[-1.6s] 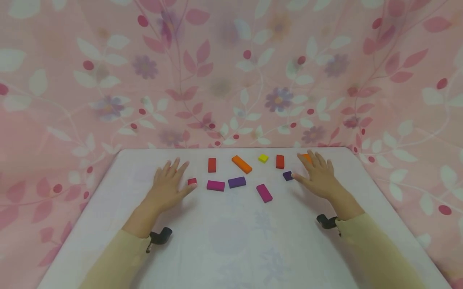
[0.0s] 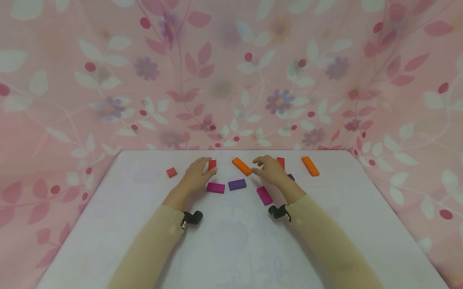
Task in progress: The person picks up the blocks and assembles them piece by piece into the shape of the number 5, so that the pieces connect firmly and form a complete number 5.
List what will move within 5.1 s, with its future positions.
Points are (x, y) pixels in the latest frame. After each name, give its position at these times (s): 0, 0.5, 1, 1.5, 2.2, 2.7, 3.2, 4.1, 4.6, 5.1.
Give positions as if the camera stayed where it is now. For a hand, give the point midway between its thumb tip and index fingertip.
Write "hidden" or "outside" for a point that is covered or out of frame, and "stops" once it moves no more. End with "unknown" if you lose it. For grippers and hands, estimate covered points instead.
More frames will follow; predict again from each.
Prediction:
red rectangular block: (213, 165) (213, 165) (213, 164) (219, 164) (224, 162) stops
left hand: (212, 165) (211, 163) (212, 164) (218, 164) (224, 163) stops
right hand: (251, 167) (244, 168) (245, 170) (245, 167) (244, 164) stops

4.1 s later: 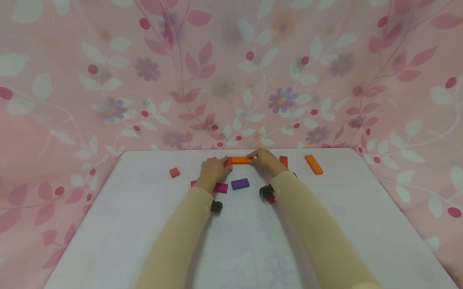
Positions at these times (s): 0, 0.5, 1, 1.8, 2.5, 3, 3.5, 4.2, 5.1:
small yellow cube: (267, 158) (267, 158) (267, 158) (267, 158) (265, 159) (262, 160) (258, 160) stops
right hand: (247, 161) (247, 160) (247, 160) (258, 155) (267, 159) (262, 159) (259, 159) stops

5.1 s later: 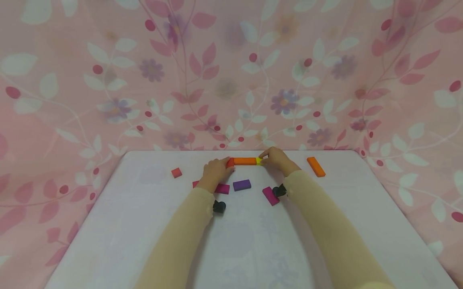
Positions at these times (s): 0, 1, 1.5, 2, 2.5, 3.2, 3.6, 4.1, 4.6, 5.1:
left hand: (230, 164) (230, 163) (229, 162) (227, 167) (218, 176) (218, 189) stops
right hand: (259, 161) (259, 160) (262, 158) (275, 159) (298, 160) (313, 167) (317, 168) (319, 170) stops

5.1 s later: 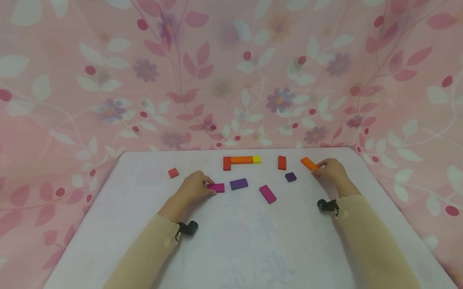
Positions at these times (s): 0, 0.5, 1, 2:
magenta rectangular block: (216, 188) (217, 188) (217, 184) (224, 176)
long orange block: (311, 165) (310, 166) (310, 168) (292, 164)
left hand: (213, 190) (214, 190) (213, 187) (220, 180)
right hand: (316, 171) (316, 172) (316, 174) (296, 168)

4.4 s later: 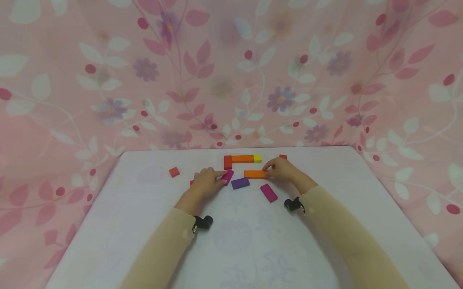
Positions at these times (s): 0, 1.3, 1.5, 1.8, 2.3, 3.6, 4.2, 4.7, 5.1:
long orange block: (255, 174) (246, 178) stops
right hand: (261, 174) (252, 177) (253, 178) (251, 179) (251, 178) (252, 179) (252, 177) (263, 166) (279, 168)

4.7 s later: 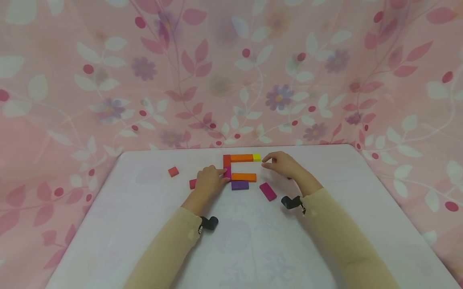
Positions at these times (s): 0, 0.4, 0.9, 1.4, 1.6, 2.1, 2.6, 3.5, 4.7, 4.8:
small dark purple cube: (292, 173) (292, 173) (292, 173) (290, 175) (285, 176) (277, 176) (269, 176) (262, 178) stops
right hand: (261, 165) (278, 167) (289, 172) (288, 176) (285, 177) (275, 177) (267, 178) (259, 178) (252, 179) (252, 179)

